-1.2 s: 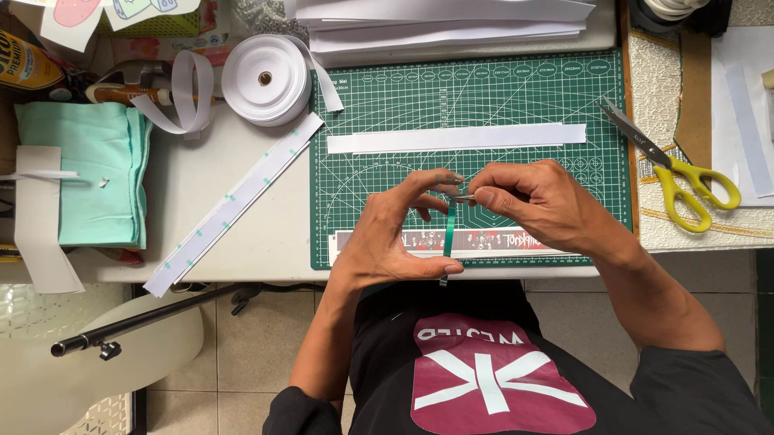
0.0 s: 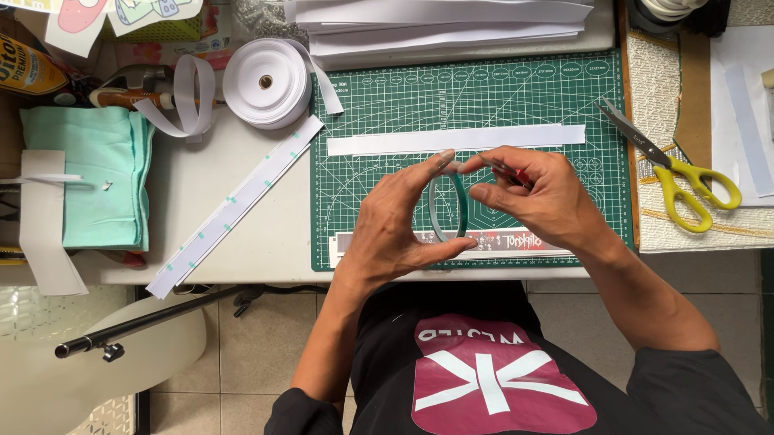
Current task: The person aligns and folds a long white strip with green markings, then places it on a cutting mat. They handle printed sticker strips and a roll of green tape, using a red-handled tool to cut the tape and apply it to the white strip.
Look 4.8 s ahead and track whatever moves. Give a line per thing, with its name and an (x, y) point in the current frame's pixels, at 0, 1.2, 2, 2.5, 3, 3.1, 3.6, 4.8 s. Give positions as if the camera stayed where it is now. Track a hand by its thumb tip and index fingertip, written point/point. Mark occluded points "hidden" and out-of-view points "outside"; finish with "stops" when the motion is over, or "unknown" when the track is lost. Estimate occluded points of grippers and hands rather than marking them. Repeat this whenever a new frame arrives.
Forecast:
green tape roll: (449, 207) (685, 88) (685, 91) (685, 91) (685, 91) (685, 91) (685, 91) hidden
small red-handled cutting tool: (514, 175) (681, 114) (710, 107) hidden hidden hidden hidden hidden
small piece of green tape: (450, 167) (366, 148) (424, 173) (436, 178) (439, 172) (444, 172) (422, 129) (349, 129)
left hand: (475, 245)/(448, 154) (414, 217)/(361, 143) (468, 257)/(423, 172) (472, 261)/(431, 176) (467, 254)/(429, 172) (462, 249)/(418, 165) (404, 213)/(377, 146) (397, 211)/(370, 140)
right hand: (474, 195)/(466, 173) (667, 118)/(677, 106) (529, 164)/(531, 140) (452, 180)/(458, 157) (452, 175)/(460, 155) (454, 171)/(461, 151) (427, 115)/(425, 97) (349, 119)/(350, 107)

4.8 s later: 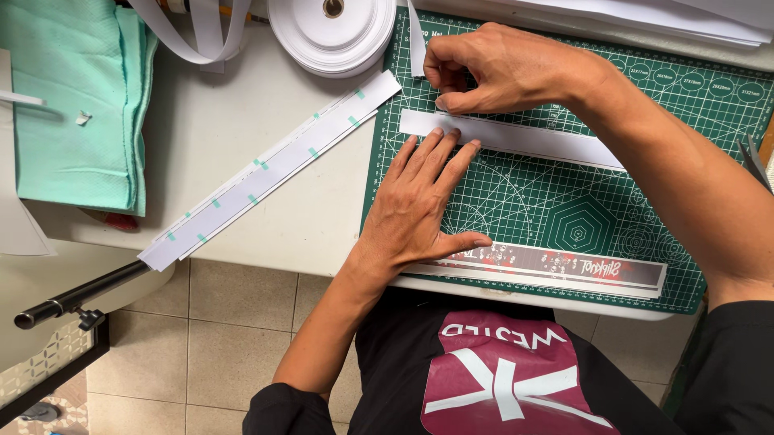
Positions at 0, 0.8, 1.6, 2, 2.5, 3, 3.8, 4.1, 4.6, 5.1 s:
right hand: (445, 103)/(449, 86) (448, 118)/(448, 92) (445, 122)/(447, 93) (445, 125)/(452, 94) (445, 124)/(452, 88) (448, 118)/(450, 84) (447, 116)/(449, 82) (447, 116)/(448, 80) (448, 117)/(451, 82) (498, 63)/(496, 56)

